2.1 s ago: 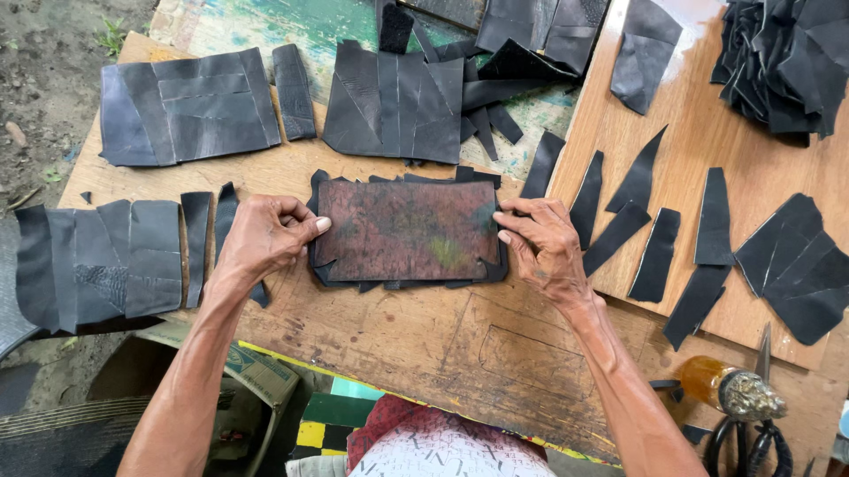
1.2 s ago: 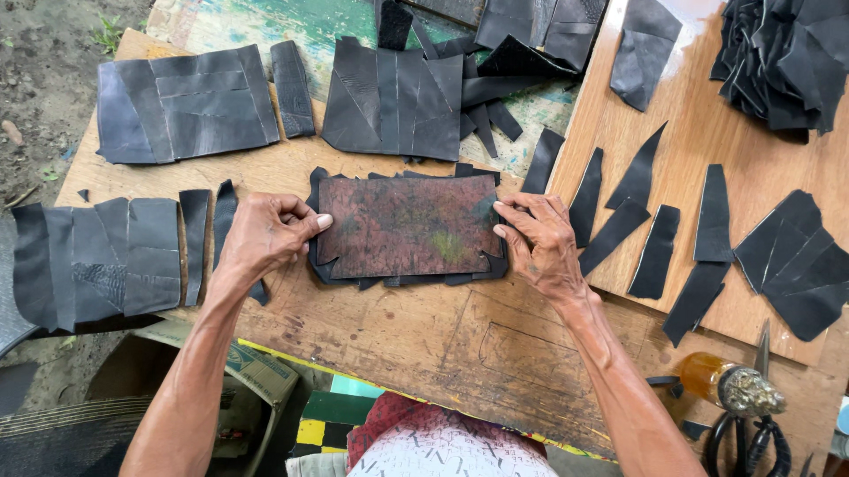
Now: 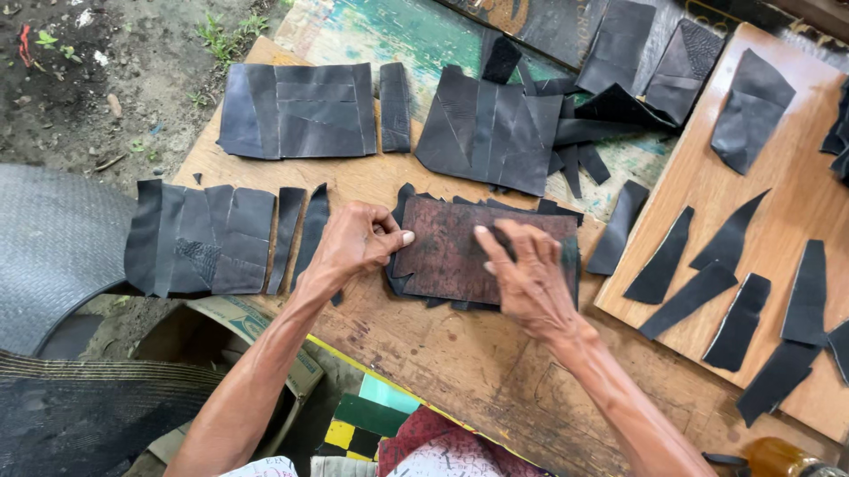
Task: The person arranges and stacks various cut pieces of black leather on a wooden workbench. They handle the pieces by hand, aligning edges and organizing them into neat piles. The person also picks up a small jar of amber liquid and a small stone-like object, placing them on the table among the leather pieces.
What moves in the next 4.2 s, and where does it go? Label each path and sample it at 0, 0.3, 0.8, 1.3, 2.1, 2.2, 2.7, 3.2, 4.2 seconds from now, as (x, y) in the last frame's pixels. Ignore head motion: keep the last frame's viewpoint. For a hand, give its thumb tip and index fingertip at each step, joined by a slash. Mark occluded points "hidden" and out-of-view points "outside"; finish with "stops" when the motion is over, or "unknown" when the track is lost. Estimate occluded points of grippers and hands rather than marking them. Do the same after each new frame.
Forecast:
reddish-brown rectangular template: (486, 254) (493, 249) (493, 249) (494, 251) (509, 259) (507, 260) (481, 254) (482, 261) (479, 286)
trimmed black leather patchwork panel: (490, 133) (490, 133) (490, 133) (490, 133) (490, 133) (490, 133) (490, 133) (490, 133) (498, 94)
left hand: (411, 236)/(396, 242) (370, 201)/(369, 203) (392, 248)/(385, 235) (417, 250)/(404, 222) (481, 208)/(479, 231) (477, 210)/(466, 233) (274, 106)/(357, 118) (418, 202)/(417, 180) (461, 69)/(443, 29)
right hand: (490, 263)/(477, 229) (468, 266)/(468, 218) (462, 267)/(459, 214) (458, 267)/(470, 211) (496, 245)/(492, 207) (496, 246)/(491, 208) (493, 244)/(488, 211) (493, 252)/(487, 220) (463, 306)/(484, 223)

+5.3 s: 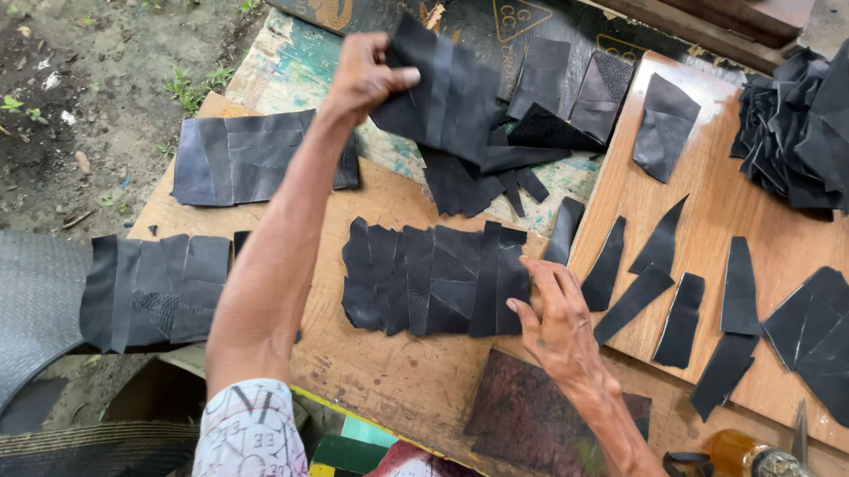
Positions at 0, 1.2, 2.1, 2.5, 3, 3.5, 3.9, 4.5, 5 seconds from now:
trimmed black leather patchwork panel: (438, 90) (398, 38) (399, 42) (399, 42) (399, 42) (399, 42) (399, 42) (399, 42) (387, 47)
thin black leather strip: hidden hidden (480, 209) (463, 236) stops
left hand: (419, 79)/(414, 61) (342, 31)/(328, 35) (401, 210)/(406, 193) (322, 212)/(326, 200) (370, 312)/(369, 298) (381, 311)/(380, 302) (373, 311)/(346, 287) (366, 307)/(349, 287) (371, 314)/(356, 296)
right hand: (516, 301)/(526, 258) (462, 113)/(468, 103) (485, 215)/(484, 182) (505, 263)/(504, 252) (489, 287)/(490, 269) (544, 210)/(538, 200) (505, 176)/(516, 140) (446, 70)/(465, 46) (437, 71)/(460, 48)

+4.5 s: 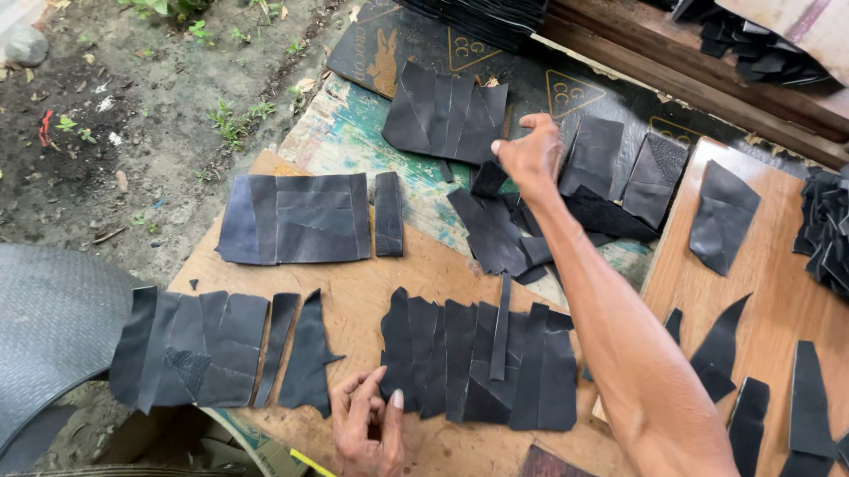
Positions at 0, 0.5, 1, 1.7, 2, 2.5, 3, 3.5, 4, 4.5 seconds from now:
trimmed black leather patchwork panel: (446, 115) (441, 117) (443, 110) (517, 123) stops
thin black leather strip: (446, 170) (446, 170) (446, 170) (446, 170) (446, 170) (446, 170) (446, 139) (533, 312) (444, 408) (457, 437)
small fuzzy black leather scrap: (488, 179) (488, 179) (488, 179) (491, 194) (540, 245) hidden hidden hidden hidden hidden
short dark grey leather strip: hidden hidden hidden (477, 172) (548, 218) (549, 231) stops
left hand: (396, 395)/(379, 370) (396, 396)/(382, 373) (398, 397)/(384, 377) (396, 397)/(385, 374) (381, 391)/(377, 366) (384, 393)/(377, 367) (387, 391)/(377, 364) (381, 395)/(381, 379) (422, 400)/(414, 368) (437, 444)/(443, 423)
right hand: (499, 145)/(520, 124) (489, 144)/(514, 123) (491, 114)/(495, 109) (487, 200)/(487, 182) (548, 252)/(536, 237) (461, 181)/(462, 178) (473, 182)/(477, 171) (527, 382)/(531, 360) (463, 473)/(458, 444) (500, 395)/(491, 374)

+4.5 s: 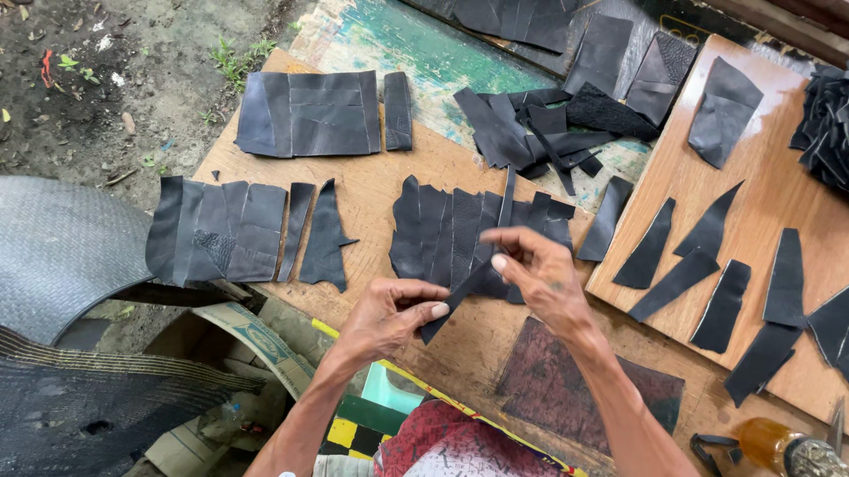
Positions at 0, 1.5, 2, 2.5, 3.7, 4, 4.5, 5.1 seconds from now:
thin black leather strip: (458, 295) (446, 228) (444, 229) (444, 225) (454, 238) (516, 247) (460, 240) (447, 233)
left hand: (441, 306)/(446, 292) (440, 257)/(436, 265) (439, 258)/(435, 265) (439, 256)/(437, 265) (414, 243)/(413, 251) (404, 238)/(403, 240) (407, 239)/(406, 239) (424, 260)/(416, 230)
right hand: (497, 260)/(488, 241) (471, 238)/(451, 207) (460, 244)/(450, 208) (456, 245)/(456, 205) (464, 213)/(470, 197) (517, 215)/(519, 200) (469, 198)/(471, 185) (461, 226)/(463, 197)

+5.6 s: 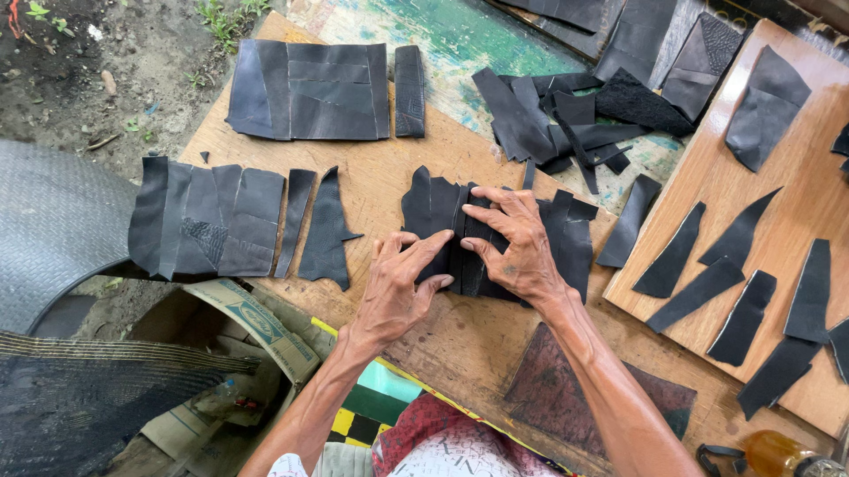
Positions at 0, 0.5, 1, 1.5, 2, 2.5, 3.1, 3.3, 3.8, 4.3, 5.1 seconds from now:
reddish-brown rectangular template: (598, 395) (598, 395) (582, 413) (504, 390) (522, 368) (517, 370) (521, 366) (516, 367) (480, 382) (464, 374) (484, 270)
thin black leather strip: (459, 236) (456, 242) (456, 242) (456, 242) (456, 242) (456, 242) (461, 248) (507, 248) (594, 279) (608, 325) hidden
left hand: (448, 284)/(449, 231) (429, 289)/(426, 259) (507, 381)/(489, 325) (434, 370)/(462, 340) (451, 373)/(453, 341) (450, 367)/(456, 339) (456, 369)/(460, 340) (454, 366)/(460, 339) (393, 350)/(402, 327) (381, 343)/(391, 316) (419, 242)/(418, 226)
right hand: (466, 248)/(466, 209) (611, 301)/(616, 282) (594, 427)/(625, 379) (533, 354)/(536, 329) (483, 225)/(504, 190) (493, 204)/(497, 183) (465, 235)/(472, 204) (509, 237)/(517, 220) (601, 247)/(599, 214) (592, 245)/(576, 201) (562, 314)/(568, 291)

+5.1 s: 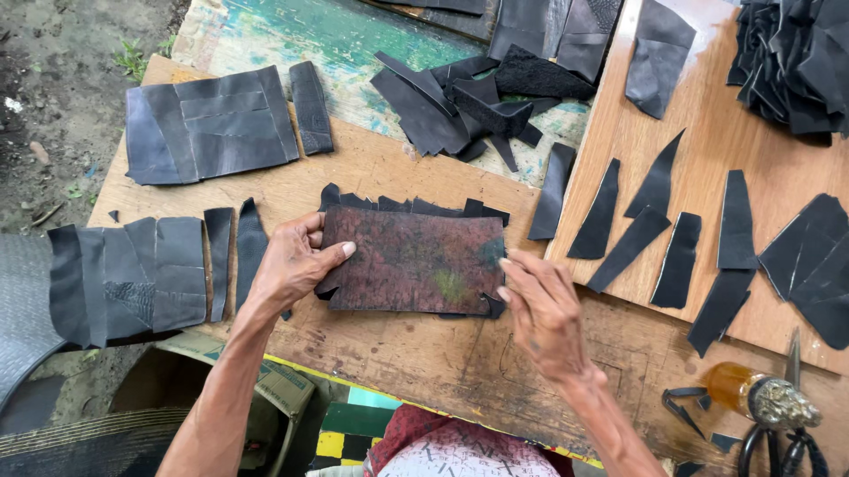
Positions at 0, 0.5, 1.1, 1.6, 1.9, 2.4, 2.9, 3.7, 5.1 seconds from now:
reddish-brown rectangular template: (414, 261) (419, 262) (424, 257) (423, 258) (424, 265) (443, 379) (486, 361) stops
thin black leather strip: hidden hidden hidden hidden hidden (567, 321) (481, 262) (471, 235) (471, 235)
jagged black leather piece: (330, 199) (330, 199) (330, 199) (330, 199) (330, 199) (330, 199) (337, 244) (301, 250) (270, 219)
narrow black leather piece: (365, 246) (365, 246) (365, 246) (365, 246) (365, 246) (365, 246) (365, 246) (365, 246) (304, 200)
left hand: (351, 247)/(349, 231) (346, 244)/(328, 252) (322, 220)/(310, 225) (337, 251)/(328, 251) (352, 270)/(332, 264) (373, 362)/(384, 339) (342, 228)/(336, 200) (303, 245)/(303, 237) (258, 157)/(243, 145)
right hand: (503, 288)/(503, 264) (490, 287)/(490, 258) (489, 287)/(489, 256) (491, 289)/(492, 260) (496, 293)/(500, 263) (576, 335)/(580, 311) (479, 243)/(485, 216) (389, 233)/(380, 198) (392, 222)/(390, 190)

